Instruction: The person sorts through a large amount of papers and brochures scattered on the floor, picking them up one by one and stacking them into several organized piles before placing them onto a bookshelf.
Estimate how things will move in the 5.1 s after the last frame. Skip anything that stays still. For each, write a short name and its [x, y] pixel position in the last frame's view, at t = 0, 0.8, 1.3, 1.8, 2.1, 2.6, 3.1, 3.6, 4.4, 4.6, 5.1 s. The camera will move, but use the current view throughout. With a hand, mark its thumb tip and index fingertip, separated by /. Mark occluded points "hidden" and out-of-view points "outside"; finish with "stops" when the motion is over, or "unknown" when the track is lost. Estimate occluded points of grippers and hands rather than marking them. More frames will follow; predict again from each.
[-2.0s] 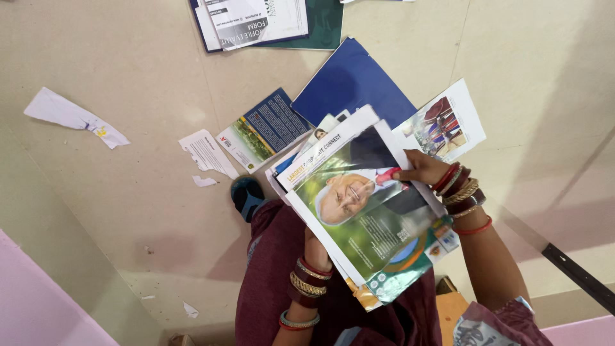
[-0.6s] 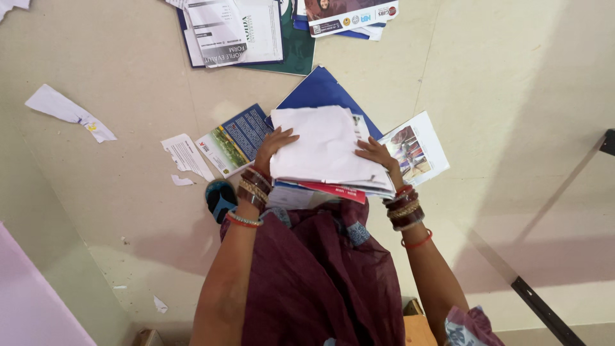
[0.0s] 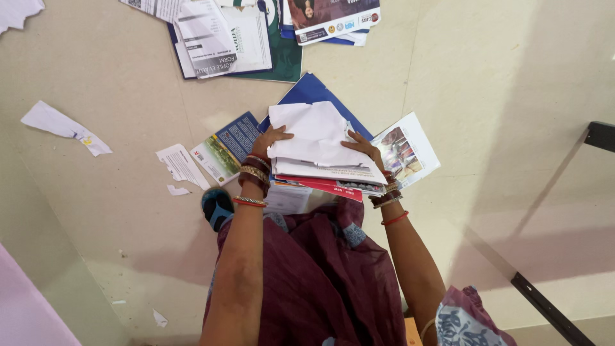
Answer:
paper stack with man's portrait on cover: [320, 149] hidden hidden hidden hidden hidden hidden outside outside outside outside
right hand: [344, 164]/[343, 146] outside unknown

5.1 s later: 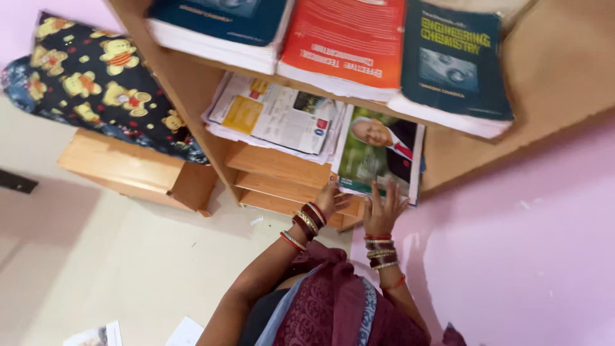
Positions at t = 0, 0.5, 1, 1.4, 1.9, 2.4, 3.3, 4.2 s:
paper stack with man's portrait on cover: [380, 154] [338, 166] hidden hidden hidden hidden hidden hidden
left hand: [336, 181]/[344, 184] [180, 309]/[184, 299] outside outside outside outside outside outside
right hand: [367, 197]/[373, 182] [245, 247]/[235, 238] [168, 293]/[163, 285] [84, 291]/[88, 283] outside outside outside outside

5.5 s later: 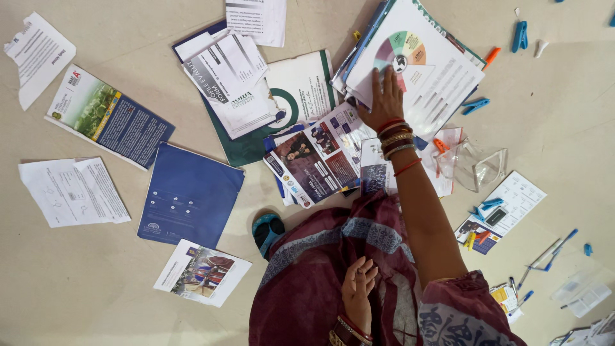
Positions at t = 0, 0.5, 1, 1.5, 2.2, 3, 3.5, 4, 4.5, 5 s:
paper stack with colour wheel sheet: [413, 69] [416, 68] [418, 68] [413, 89] [342, 257] [340, 256] [333, 251] [336, 248] [309, 248] [298, 248]
dark blue Students Clubs leaflet: hidden hidden hidden [419, 100] [419, 100] [399, 88] [387, 86] [405, 161] outside outside
right hand: [361, 105]/[377, 70] [376, 100]/[370, 64] [384, 96]/[380, 61] [389, 120]/[389, 95] [352, 182]/[357, 163] [402, 119]/[444, 112] [399, 109]/[420, 112] [426, 163]/[428, 155] [358, 298]/[351, 279] [353, 300]/[345, 290]

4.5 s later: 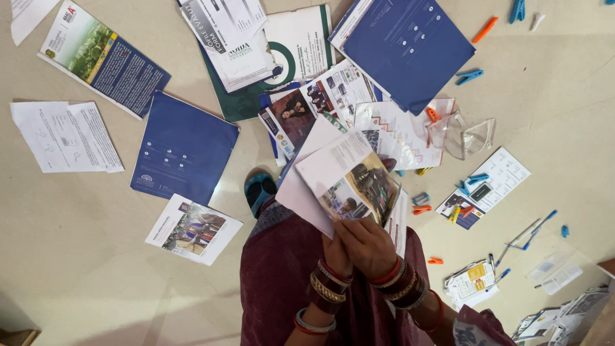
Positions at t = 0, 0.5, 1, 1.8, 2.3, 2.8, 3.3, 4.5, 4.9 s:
paper stack with colour wheel sheet: [300, 192] [290, 193] [282, 187] [285, 189] [280, 187] [277, 180] [328, 181] [286, 205] [293, 205]
dark blue Students Clubs leaflet: [348, 181] [330, 161] [328, 170] [348, 174] [328, 165] [308, 150] hidden hidden hidden
blue folder bundle with papers: [406, 46] [406, 46] [406, 46] [406, 46] [402, 2] outside [348, 162] [341, 211] [341, 212]
left hand: [337, 223]/[346, 215] [323, 220]/[339, 213] [325, 223]/[325, 212] [332, 225]/[325, 217] [328, 225]/[317, 223] [323, 217]/[319, 212] [361, 219]/[363, 204] [336, 234]/[333, 230] [340, 239]/[333, 238]
right hand: [343, 236]/[338, 217] [338, 243]/[332, 231] [379, 214]/[380, 201] [366, 142]/[364, 126] [343, 60]/[370, 28] [431, 54]/[444, 21] [382, 213]/[379, 166] [320, 126]/[321, 101] [319, 96]/[315, 92]

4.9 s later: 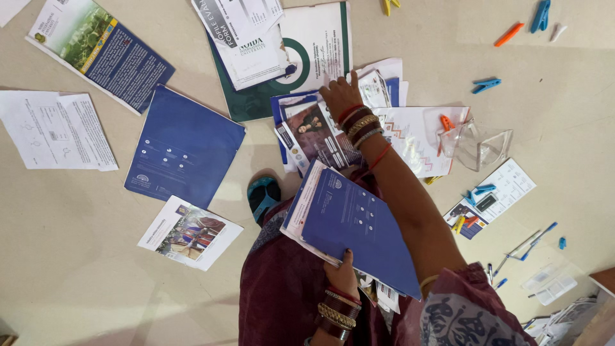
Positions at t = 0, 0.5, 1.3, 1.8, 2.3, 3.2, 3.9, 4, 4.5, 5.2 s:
paper stack with colour wheel sheet: [298, 211] [296, 212] [289, 212] [289, 211] [282, 194] hidden hidden hidden hidden hidden
blue folder bundle with papers: [357, 226] [354, 226] [353, 225] [354, 226] [348, 207] hidden hidden hidden hidden hidden
paper stack with PGDM/MBA admissions flyer: [332, 120] [332, 130] [316, 106] [351, 67] [334, 45] hidden hidden hidden hidden hidden
left hand: [347, 250]/[339, 248] [347, 250]/[340, 247] [343, 248]/[340, 244] [342, 247]/[338, 243] [340, 226]/[336, 223] unknown
right hand: [330, 98]/[326, 94] [335, 114]/[331, 90] [364, 129]/[356, 118] [393, 104]/[396, 95] [379, 110]/[382, 104] unknown

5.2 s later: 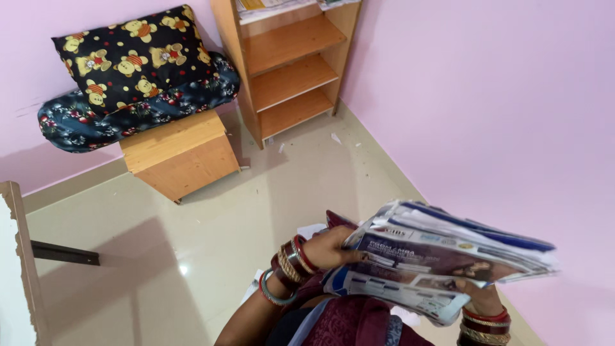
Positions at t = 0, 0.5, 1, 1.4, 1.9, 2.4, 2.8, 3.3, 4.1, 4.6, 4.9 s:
blue folder bundle with papers: [452, 223] hidden hidden hidden hidden hidden hidden hidden [333, 83] [313, 76] [296, 68]
paper stack with PGDM/MBA admissions flyer: [437, 261] [445, 107] [383, 27] outside outside outside outside outside [308, 52] [313, 45] [309, 46]
left hand: [365, 258]/[374, 249] [400, 104]/[404, 98] [351, 26]/[349, 23] outside outside outside outside [310, 7]/[306, 7] [307, 66]/[307, 66] [315, 57]/[310, 58] [321, 49]/[312, 44]
right hand: [457, 279]/[467, 243] [451, 118]/[463, 100] [400, 45]/[404, 32] outside outside outside outside outside [315, 38]/[309, 46] [319, 41]/[311, 53] [310, 52]/[301, 57]

